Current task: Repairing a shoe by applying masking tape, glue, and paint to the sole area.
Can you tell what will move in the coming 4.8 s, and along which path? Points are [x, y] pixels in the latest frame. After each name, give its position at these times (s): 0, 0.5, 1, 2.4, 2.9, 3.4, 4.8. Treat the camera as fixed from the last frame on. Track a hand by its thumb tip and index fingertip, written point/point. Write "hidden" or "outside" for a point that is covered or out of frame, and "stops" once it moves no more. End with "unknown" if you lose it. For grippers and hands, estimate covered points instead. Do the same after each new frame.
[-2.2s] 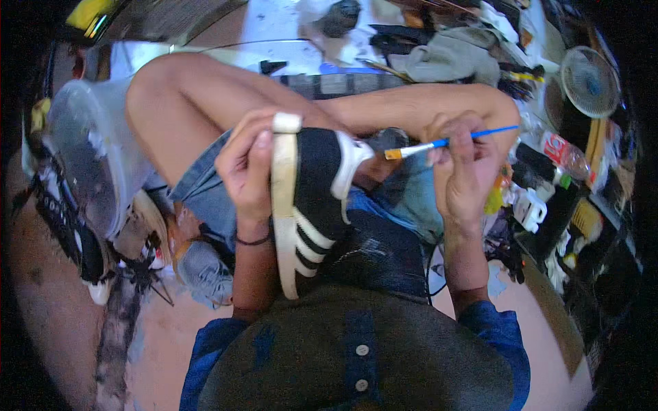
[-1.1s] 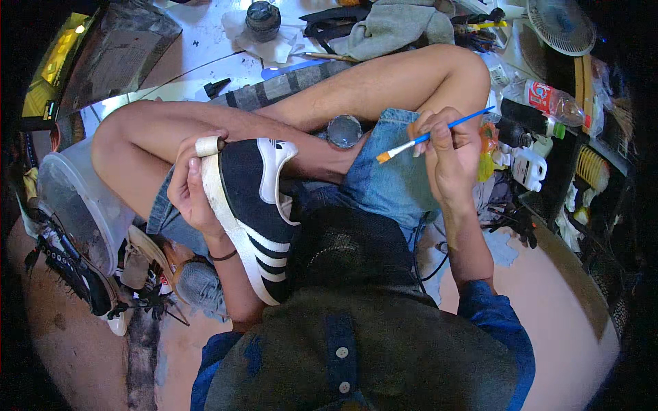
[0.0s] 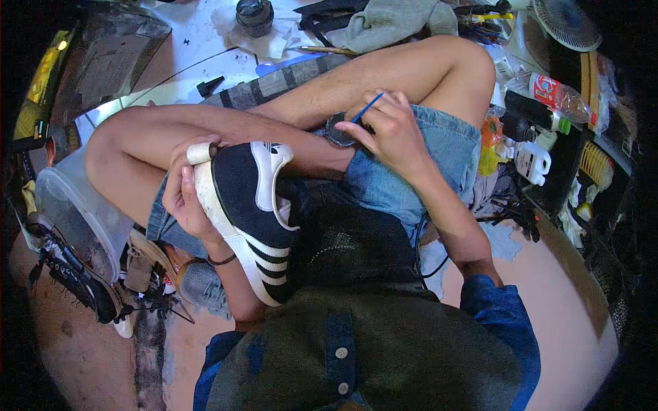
black sneaker with white stripes and loose sole strip: [250, 214] [251, 215] [265, 219] [265, 225] [265, 225] hidden [264, 225]
blue-handled paintbrush: [361, 113] [393, 94] [401, 98] [319, 254] [320, 266] [325, 270] [316, 275]
left hand: [184, 168]/[207, 149] [187, 166]/[209, 148] [204, 161]/[221, 144] [211, 160]/[227, 143] [213, 159]/[230, 143] unknown
right hand: [343, 131]/[361, 123] [373, 94]/[375, 97] [370, 107]/[387, 112] [286, 248]/[276, 240] [291, 256]/[280, 251] [291, 262]/[280, 255] [284, 264]/[275, 259]

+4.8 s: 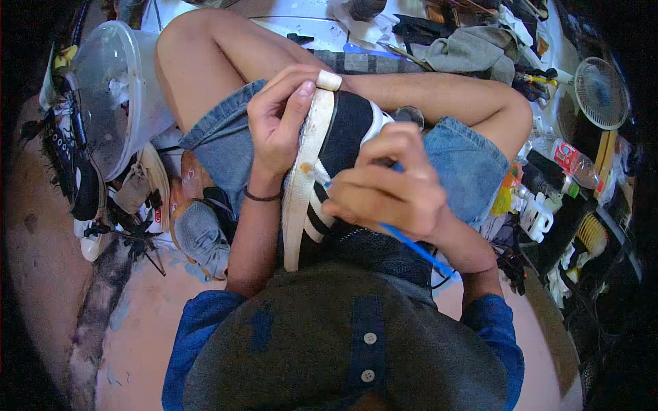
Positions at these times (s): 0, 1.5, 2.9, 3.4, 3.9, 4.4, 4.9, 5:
black sneaker with white stripes and loose sole strip: [324, 166] [322, 165] [320, 175] [313, 172] [310, 166] [306, 163] [317, 170] [318, 173]
blue-handled paintbrush: [376, 221] [380, 214] [403, 192] [468, 121] [432, 119] [426, 118] [449, 122] [454, 124]
left hand: [309, 83]/[326, 80] [308, 83]/[328, 80] [312, 92]/[325, 86] [284, 89]/[301, 85] [285, 87]/[303, 86] [277, 87]/[298, 88] [292, 90]/[312, 88] [296, 91]/[314, 88]
right hand: [340, 206]/[345, 190] [336, 208]/[330, 196] [350, 172]/[361, 164] [468, 114]/[456, 117] [417, 121]/[431, 124] [409, 122]/[425, 121] [436, 116]/[443, 123] [439, 119]/[444, 128]

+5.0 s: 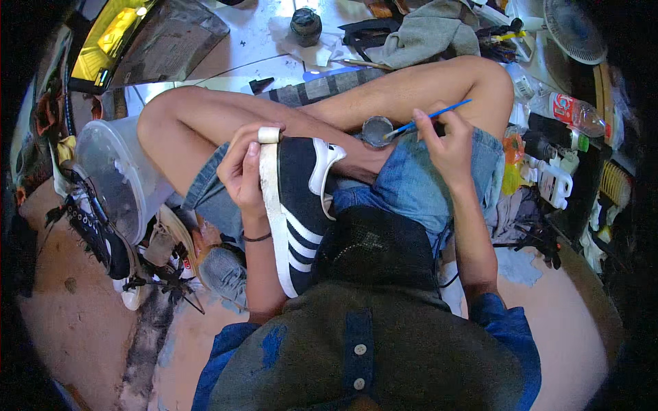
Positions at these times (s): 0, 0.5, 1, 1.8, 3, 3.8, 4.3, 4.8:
blue-handled paintbrush: [427, 118] [438, 133] [378, 118] [353, 97] [321, 64] [346, 112] [363, 78] [334, 75]
left hand: [254, 143]/[273, 133] [258, 146]/[276, 131] [262, 147]/[283, 128] [263, 145]/[284, 130] [263, 150]/[283, 133] stops
right hand: [409, 118]/[419, 124] [471, 115]/[442, 119] [355, 122]/[367, 109] [321, 103]/[330, 99] [293, 79]/[304, 78] [297, 120]/[306, 103] [313, 102]/[324, 86] [298, 89]/[306, 88]

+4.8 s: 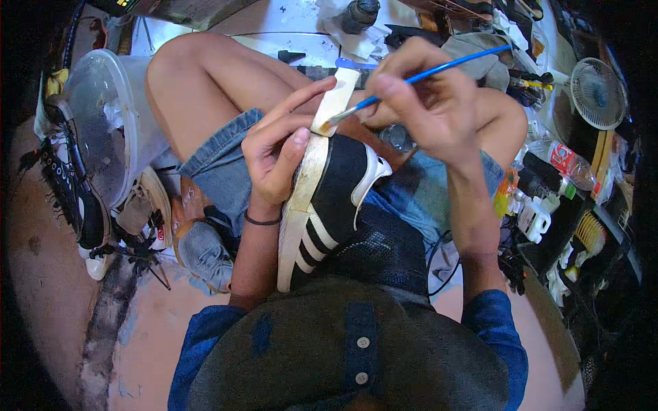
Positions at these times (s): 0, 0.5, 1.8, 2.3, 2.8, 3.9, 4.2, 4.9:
black sneaker with white stripes and loose sole strip: [324, 204] [324, 206] [322, 206] [317, 208] [310, 209] [324, 205] stops
blue-handled paintbrush: [414, 79] [419, 52] [390, 57] [382, 57] [378, 58] [430, 137] [422, 138] [462, 144]
left hand: [308, 131]/[328, 119] [308, 133]/[325, 121] [302, 132]/[324, 128] [292, 135]/[314, 136] [278, 138]/[310, 135] [301, 137]/[321, 131] [308, 134]/[323, 131] [306, 135]/[322, 131]
right hand: [375, 79]/[377, 80] [379, 54]/[384, 56] [380, 51]/[378, 56] [371, 51]/[369, 56] [371, 50]/[365, 56] [415, 138]/[424, 136] [408, 143]/[417, 136] [436, 137]/[444, 141]

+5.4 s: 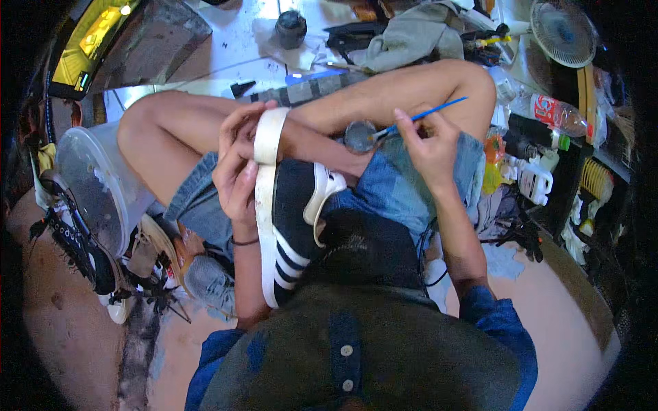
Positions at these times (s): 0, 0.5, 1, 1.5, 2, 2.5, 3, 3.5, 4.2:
blue-handled paintbrush: [416, 117] [436, 128] [349, 102] [363, 94] [331, 74] [340, 87] [339, 93] [335, 87] [330, 64]
right hand: [391, 115]/[403, 125] [441, 106]/[437, 127] [341, 102]/[339, 99] [355, 88]/[350, 84] [318, 78]/[315, 75] [320, 97]/[316, 88] [327, 93]/[322, 88] [309, 106]/[309, 99] [308, 77]/[307, 72]

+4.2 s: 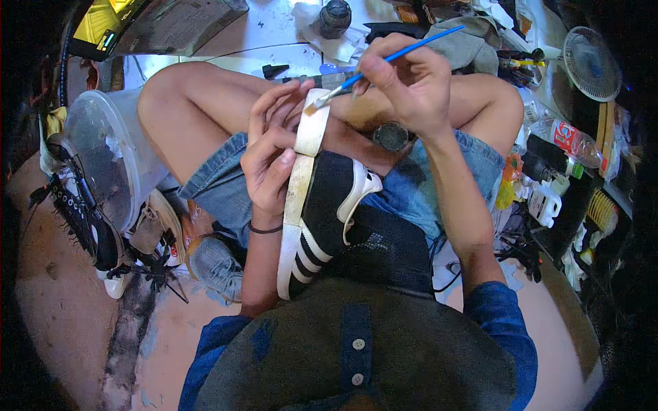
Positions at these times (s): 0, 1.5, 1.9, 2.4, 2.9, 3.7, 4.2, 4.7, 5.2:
blue-handled paintbrush: [382, 63] [422, 103] [409, 75] [417, 77] [425, 93] [421, 74] [455, 77] [407, 86] [373, 74]
left hand: [292, 151]/[308, 150] [305, 137]/[306, 149] [303, 134]/[308, 149] [305, 132]/[307, 147] [306, 132]/[308, 147] [307, 133]/[314, 145] [307, 134]/[312, 146] [298, 134]/[311, 148] [286, 135]/[311, 142]
right hand: [359, 71]/[357, 66] [396, 100]/[403, 89] [388, 78]/[387, 75] [397, 76]/[398, 73] [393, 89]/[400, 83] [393, 70]/[398, 69] [458, 67]/[451, 68] [401, 88]/[387, 83] [381, 57]/[362, 74]

